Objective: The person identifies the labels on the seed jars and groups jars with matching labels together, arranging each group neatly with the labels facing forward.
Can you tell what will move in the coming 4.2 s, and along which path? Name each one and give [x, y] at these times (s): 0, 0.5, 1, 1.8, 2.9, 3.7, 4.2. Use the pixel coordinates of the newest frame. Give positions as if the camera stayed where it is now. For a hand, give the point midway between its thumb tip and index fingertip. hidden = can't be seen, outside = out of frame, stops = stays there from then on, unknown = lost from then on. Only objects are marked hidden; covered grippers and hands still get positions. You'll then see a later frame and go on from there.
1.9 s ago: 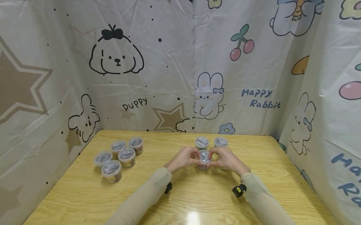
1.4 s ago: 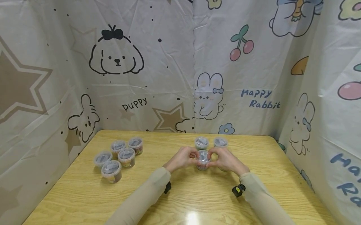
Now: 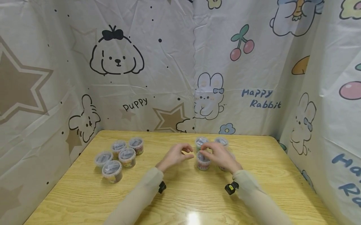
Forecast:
clear lidded seed jar with yellow-orange label: [127, 157] [127, 157] [127, 157] [127, 157] [128, 158] [137, 157] [149, 153]
left hand: [193, 153] [179, 150] [166, 152] [137, 150] [128, 157] [138, 156] [149, 150]
right hand: [199, 151] [184, 152] [174, 154] [154, 159] [135, 156] [141, 158] [152, 151]

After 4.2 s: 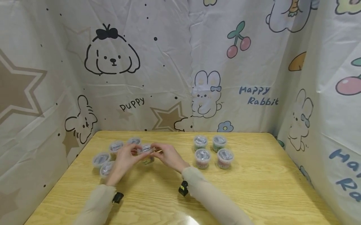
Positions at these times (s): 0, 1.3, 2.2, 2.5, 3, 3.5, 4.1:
clear lidded seed jar with yellow-orange label: [147, 154] [168, 148] [170, 146] [171, 146] [174, 146] [177, 147] [178, 146]
left hand: [147, 150] [165, 139] [165, 137] [166, 139] [171, 140] [173, 139] [174, 140]
right hand: [150, 151] [172, 140] [173, 136] [174, 137] [176, 139] [180, 140] [180, 139]

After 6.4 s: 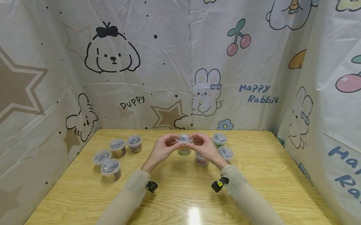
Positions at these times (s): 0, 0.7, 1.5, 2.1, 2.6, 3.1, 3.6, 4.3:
clear lidded seed jar with yellow-orange label: [184, 146] [192, 147] [204, 153] [215, 156] [220, 161] [225, 170] [231, 174] [233, 174]
left hand: [181, 140] [188, 143] [200, 149] [210, 154] [215, 160] [220, 168] [225, 172] [227, 172]
right hand: [187, 140] [196, 143] [209, 148] [219, 151] [225, 157] [231, 166] [236, 170] [239, 172]

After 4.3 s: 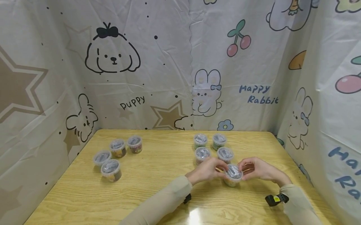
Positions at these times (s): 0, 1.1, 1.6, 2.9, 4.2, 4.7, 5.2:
left hand: [227, 173] [214, 163] [200, 157] [158, 156] [115, 161] [110, 164] [111, 169]
right hand: [239, 173] [228, 155] [212, 148] [179, 154] [140, 168] [128, 168] [120, 168]

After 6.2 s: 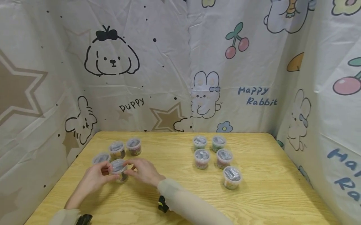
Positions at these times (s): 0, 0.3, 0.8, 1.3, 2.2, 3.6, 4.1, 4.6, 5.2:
clear lidded seed jar with yellow-orange label: [118, 170] [124, 166] [137, 161] [148, 154] [164, 148] [173, 149] [175, 148] stops
left hand: [118, 172] [124, 169] [136, 162] [147, 156] [161, 147] [170, 143] [170, 141] [171, 141] [175, 142]
right hand: [125, 166] [130, 163] [142, 159] [152, 152] [165, 147] [174, 144] [177, 142] stops

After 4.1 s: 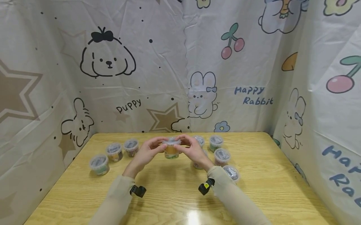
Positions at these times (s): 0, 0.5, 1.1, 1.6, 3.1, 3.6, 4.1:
clear lidded seed jar with yellow-orange label: [172, 149] [173, 150] [174, 149] [175, 150] [176, 149] [177, 151] [179, 152]
left hand: [168, 141] [169, 142] [172, 143] [173, 143] [172, 143] [174, 145] [176, 149]
right hand: [175, 142] [177, 142] [175, 143] [176, 144] [179, 143] [180, 145] [183, 149]

